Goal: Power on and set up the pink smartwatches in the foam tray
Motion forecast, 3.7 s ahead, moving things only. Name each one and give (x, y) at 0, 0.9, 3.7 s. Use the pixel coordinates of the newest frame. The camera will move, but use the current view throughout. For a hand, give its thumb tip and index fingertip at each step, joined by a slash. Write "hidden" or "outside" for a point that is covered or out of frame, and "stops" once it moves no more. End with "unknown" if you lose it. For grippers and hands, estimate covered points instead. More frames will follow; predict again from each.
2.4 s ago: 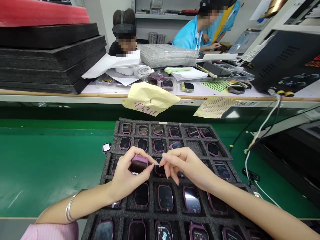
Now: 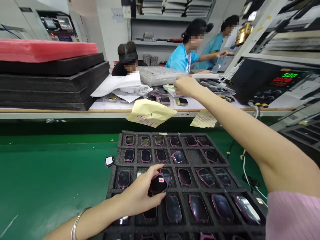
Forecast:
light green pen: (170, 87) (184, 170) hidden
black foam tray of smartwatches: (173, 187) (173, 187) (171, 200)
left hand: (163, 197)/(164, 167) (161, 196)/(161, 180) unknown
right hand: (176, 89)/(177, 88) (159, 174)/(163, 178) (232, 176)/(230, 175)

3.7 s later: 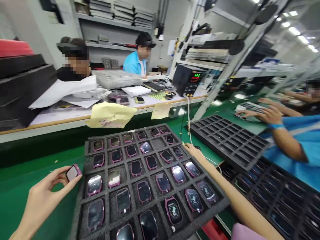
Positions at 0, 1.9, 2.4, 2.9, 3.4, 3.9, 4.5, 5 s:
black foam tray of smartwatches: (147, 183) (145, 157) (218, 179) (143, 162) stops
pink smartwatch: (95, 232) (95, 232) (103, 226) (111, 219) (106, 200) (110, 202) stops
pink smartwatch: (125, 233) (125, 233) (126, 206) (143, 198) (129, 185) (132, 186) (132, 188) (133, 190)
right hand: (182, 146)/(181, 146) (193, 167)/(191, 156) (120, 199)/(122, 198) (128, 209)/(128, 198) (136, 175)/(127, 163) (139, 178)/(128, 169) (140, 181)/(129, 172) (141, 182)/(129, 174)

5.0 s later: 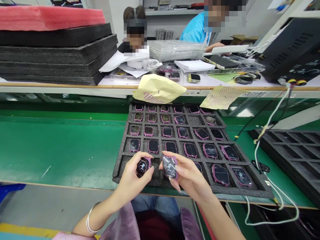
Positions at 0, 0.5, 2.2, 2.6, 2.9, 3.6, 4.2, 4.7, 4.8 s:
pink smartwatch: (143, 166) (142, 167) (145, 167) (148, 170) (148, 162) (145, 162) (144, 166) stops
pink smartwatch: (170, 167) (168, 168) (163, 167) (170, 164) (171, 164) (170, 162) (171, 166) stops
left hand: (151, 167)/(152, 158) (148, 167)/(150, 161) (157, 173)/(149, 155) (149, 160)/(155, 154) (154, 177)/(154, 153) (154, 171)/(151, 154) (153, 168)/(149, 160) stops
right hand: (175, 166)/(163, 152) (173, 167)/(162, 153) (181, 173)/(164, 154) (172, 167)/(168, 146) (172, 167)/(167, 146) (175, 163)/(168, 145) (173, 170)/(166, 152) (173, 171)/(165, 156) (172, 170)/(165, 155)

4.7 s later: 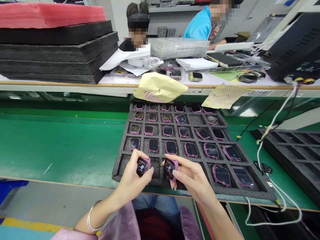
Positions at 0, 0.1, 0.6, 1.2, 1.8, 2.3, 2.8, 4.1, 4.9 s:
pink smartwatch: (143, 167) (143, 167) (142, 167) (141, 168) (142, 165) (148, 164) (148, 165) (128, 162) (135, 164)
pink smartwatch: (170, 169) (171, 168) (172, 169) (173, 168) (172, 168) (172, 168) (172, 169) (150, 168) (150, 168)
pink smartwatch: hidden hidden hidden hidden hidden hidden hidden (170, 168) (198, 171)
left hand: (151, 167)/(147, 161) (150, 167)/(147, 161) (149, 168)/(146, 161) (149, 168)/(145, 161) (152, 166)/(146, 158) (149, 165)/(153, 153) (150, 166)/(154, 155) (136, 167)/(135, 154) unknown
right hand: (172, 171)/(165, 155) (172, 170)/(165, 155) (174, 170)/(167, 154) (175, 170)/(168, 155) (178, 170)/(168, 151) (173, 167)/(167, 149) (172, 166)/(166, 151) (175, 171)/(177, 166) (200, 172)/(189, 159)

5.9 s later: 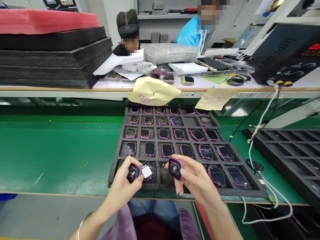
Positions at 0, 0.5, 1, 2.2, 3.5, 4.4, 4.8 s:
pink smartwatch: (134, 173) (132, 170) (131, 169) (138, 166) (136, 172) (141, 166) (144, 166)
pink smartwatch: (175, 168) (175, 169) (176, 168) (171, 165) (169, 169) (167, 172) (167, 172)
pink smartwatch: hidden hidden hidden hidden hidden (196, 174) (185, 161)
left hand: (141, 174)/(140, 167) (140, 170)/(137, 165) (138, 170)/(136, 164) (144, 169)/(144, 157) (139, 168)/(143, 162) (150, 170)/(148, 159) (154, 167)/(149, 158)
right hand: (179, 169)/(171, 155) (179, 170)/(171, 156) (180, 170)/(170, 156) (176, 166)/(168, 153) (166, 178)/(166, 151) (191, 173)/(189, 169) (190, 161)/(180, 146)

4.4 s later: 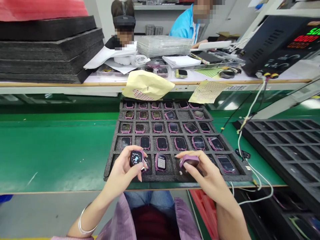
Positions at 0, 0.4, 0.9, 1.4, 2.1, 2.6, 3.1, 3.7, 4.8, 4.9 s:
pink smartwatch: (137, 158) (139, 158) (143, 160) (142, 161) (140, 162) (138, 161) (146, 158) (153, 160) (150, 163) (150, 163)
pink smartwatch: (189, 163) (178, 151) (180, 157) (182, 159) (183, 160) (184, 159) (179, 157) (180, 159) stops
left hand: (145, 161)/(143, 151) (150, 159)/(144, 151) (151, 162)/(147, 154) (151, 162)/(146, 155) (148, 162)/(143, 156) (146, 161)/(140, 156) (153, 164)/(150, 147) (153, 160)/(159, 150) (151, 159)/(153, 152) (152, 161)/(153, 153)
right hand: (184, 162)/(183, 158) (183, 151)/(174, 138) (185, 157)/(174, 145) (187, 159)/(176, 145) (190, 160)/(179, 147) (191, 160)/(183, 148) (184, 157)/(175, 143) (182, 160)/(176, 143) (202, 159)/(200, 150) (204, 160)/(205, 152)

